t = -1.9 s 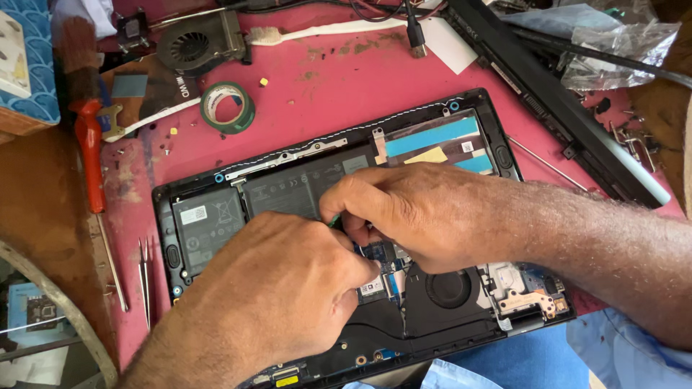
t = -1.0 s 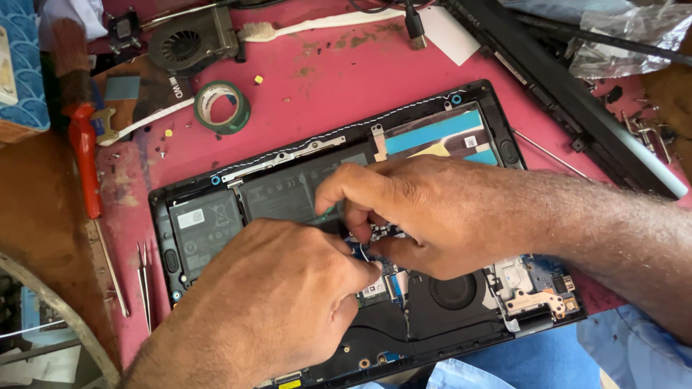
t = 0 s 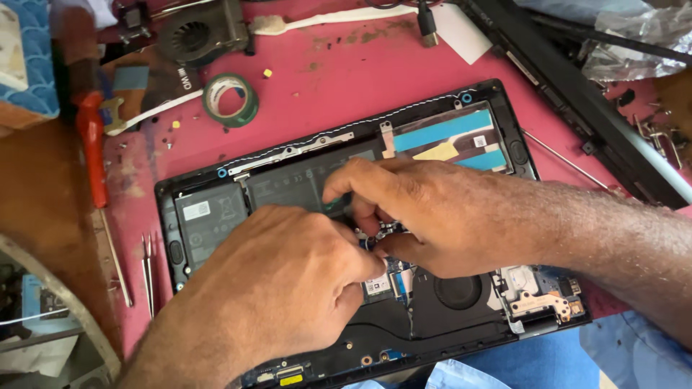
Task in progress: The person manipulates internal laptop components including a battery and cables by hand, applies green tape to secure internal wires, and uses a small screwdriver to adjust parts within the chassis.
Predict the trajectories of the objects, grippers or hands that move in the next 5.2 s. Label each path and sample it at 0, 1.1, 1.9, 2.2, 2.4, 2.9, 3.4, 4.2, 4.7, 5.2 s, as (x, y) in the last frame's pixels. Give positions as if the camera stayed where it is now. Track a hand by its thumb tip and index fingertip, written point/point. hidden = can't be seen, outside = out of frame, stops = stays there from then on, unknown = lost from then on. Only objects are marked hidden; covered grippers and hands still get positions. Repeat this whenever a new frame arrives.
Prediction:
small piece of green tape: (333, 203) (341, 204) (336, 189) (325, 187) (328, 202) (355, 228) (350, 234) (358, 223) (348, 228) (349, 244)
thin white antenna wire: (373, 249) (376, 255) (374, 259) (350, 265) (353, 265) (363, 272) (372, 272) (351, 266) stops
left hand: (348, 293)/(363, 294) (351, 281)/(362, 275) (344, 272)/(359, 264) (337, 279)/(340, 269) (298, 268)/(301, 261) (283, 243)/(287, 242) (282, 240)/(288, 240) (318, 296)/(322, 274) (316, 273)/(324, 260) (322, 275)/(335, 261)
right hand: (387, 249)/(339, 202) (379, 258)/(331, 194) (388, 256)/(331, 183) (373, 255)/(323, 182) (376, 267)/(326, 196) (377, 261)/(347, 221) (390, 264)/(346, 222) (386, 249)/(359, 207) (390, 256)/(341, 214) (389, 265)/(339, 234)

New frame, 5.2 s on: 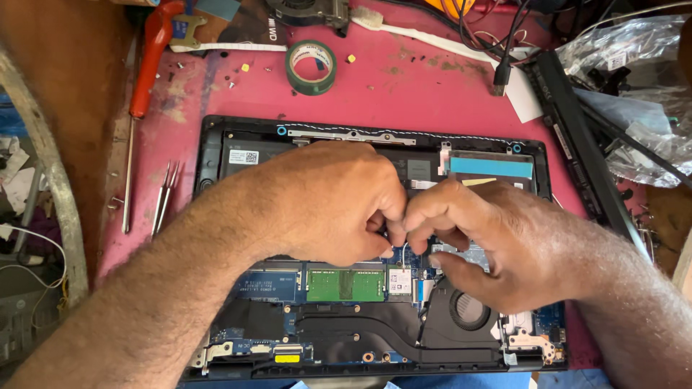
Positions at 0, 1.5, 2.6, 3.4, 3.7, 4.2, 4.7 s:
left hand: (376, 255)/(388, 246) (374, 243)/(402, 244) (389, 249)/(410, 238) (387, 232)/(388, 228) (388, 230)/(399, 222) (372, 210)/(380, 205) (366, 224)/(377, 219)
right hand: (437, 264)/(412, 219) (430, 274)/(410, 255) (435, 255)/(431, 231) (423, 270)/(426, 241) (422, 264)/(430, 231) (432, 265)/(441, 221) (437, 267)/(440, 226)

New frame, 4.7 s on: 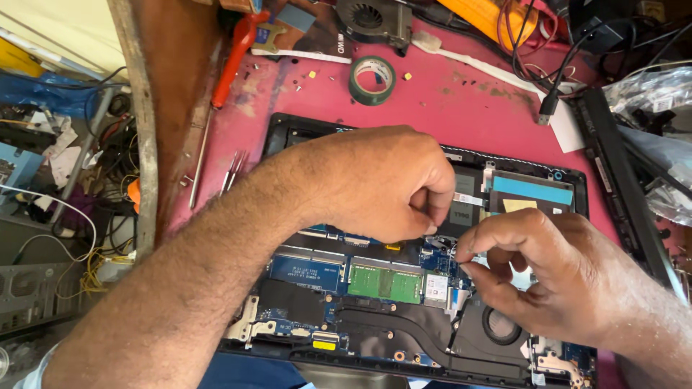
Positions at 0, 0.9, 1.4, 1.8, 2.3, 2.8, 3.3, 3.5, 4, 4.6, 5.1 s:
small piece of green tape: hidden hidden hidden hidden (508, 230) (488, 238) (514, 219) (508, 227) (489, 279) (499, 269) (482, 263)
thin white antenna wire: (454, 258) (468, 262) (471, 261) (464, 259) (461, 262) (467, 260) (467, 263) (462, 268) (456, 264) stops
left hand: (416, 230)/(426, 228) (434, 146)/(435, 140) (436, 221)/(442, 220) (440, 256)/(453, 258) (438, 259)/(447, 257) (434, 261)/(439, 260) (433, 264)/(443, 264) (434, 265)/(440, 264) (431, 262)/(450, 257) (432, 263)/(452, 261) (433, 262)/(452, 250)
right hand: (475, 282)/(485, 240) (487, 277)/(501, 237) (493, 275)/(504, 236) (486, 276)/(498, 235) (503, 256)/(515, 219) (485, 266)/(489, 225) (494, 272)/(506, 221) (493, 281)/(501, 230) (482, 299)/(475, 273) (491, 284)/(490, 262) (474, 282)/(496, 255)

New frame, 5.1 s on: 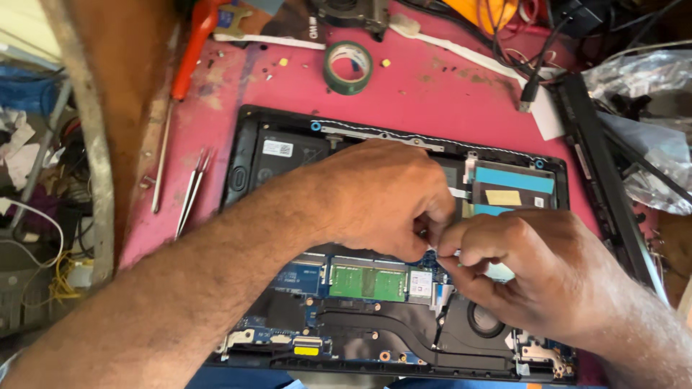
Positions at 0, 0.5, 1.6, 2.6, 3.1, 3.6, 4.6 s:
left hand: (408, 251)/(427, 238) (404, 235)/(414, 234) (405, 229)/(427, 237) (408, 232)/(430, 233) (401, 229)/(417, 235) (399, 227)/(425, 237) (404, 252)/(418, 245)
right hand: (449, 271)/(472, 245) (451, 259)/(465, 256) (441, 258)/(458, 248) (445, 251)/(467, 236) (458, 258)/(473, 236) (457, 269)/(470, 247) (459, 287)/(449, 259)

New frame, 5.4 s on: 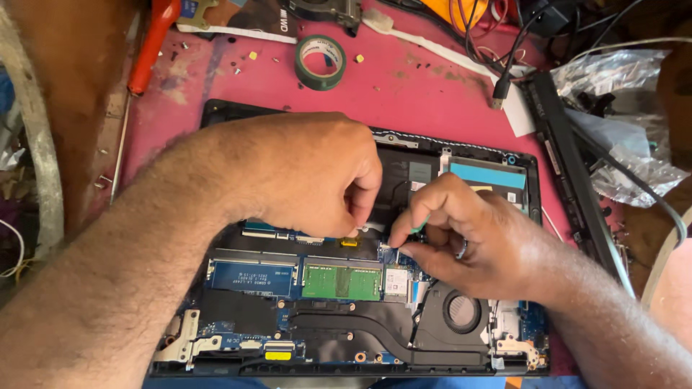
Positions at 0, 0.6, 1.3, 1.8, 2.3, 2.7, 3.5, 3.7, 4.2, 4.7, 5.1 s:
small piece of green tape: (416, 229) (408, 243) (410, 240) (414, 237) (409, 239) (408, 247) (400, 250) (401, 249) (404, 245) (403, 246) (413, 244)
thin white antenna wire: (397, 254) (404, 262) (405, 256) (412, 259) (422, 273) (424, 277) (422, 280) (416, 279) (426, 280) (424, 278) (429, 280)
left hand: (338, 229)/(346, 230) (371, 274)/(357, 259) (365, 272)/(359, 263) (363, 258)/(361, 244) (401, 310)/(428, 281) (405, 316)/(430, 287) (402, 305)/(429, 281) (404, 302)/(425, 293) (405, 305)/(429, 294) (402, 308)/(429, 287) (400, 310)/(428, 283)
right hand: (414, 254)/(412, 218) (412, 264)/(407, 227) (407, 257)/(410, 235) (418, 257)/(410, 232) (430, 256)/(415, 229) (432, 265)/(411, 226) (428, 271)/(401, 226) (420, 272)/(403, 225) (420, 272)/(411, 222) (434, 270)/(407, 221) (431, 272)/(421, 234)

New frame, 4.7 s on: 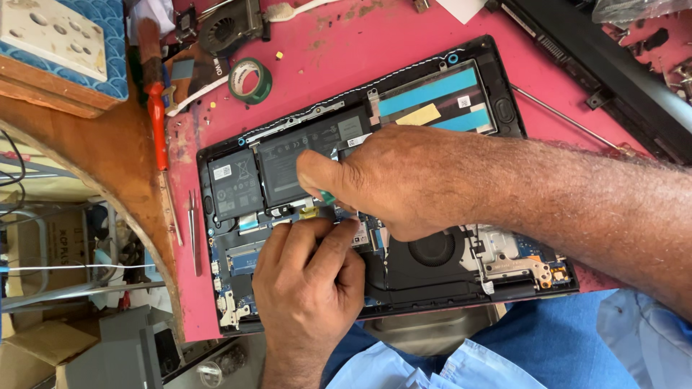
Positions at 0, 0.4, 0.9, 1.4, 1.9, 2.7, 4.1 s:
small piece of green tape: (327, 197) (319, 193) (324, 207) (322, 211) stops
right hand: (381, 205)/(318, 177) (369, 208)/(312, 184) (378, 213)/(315, 193) (367, 213)/(319, 193) (370, 214)/(312, 188) (359, 216)/(318, 190) (347, 220)/(320, 189)

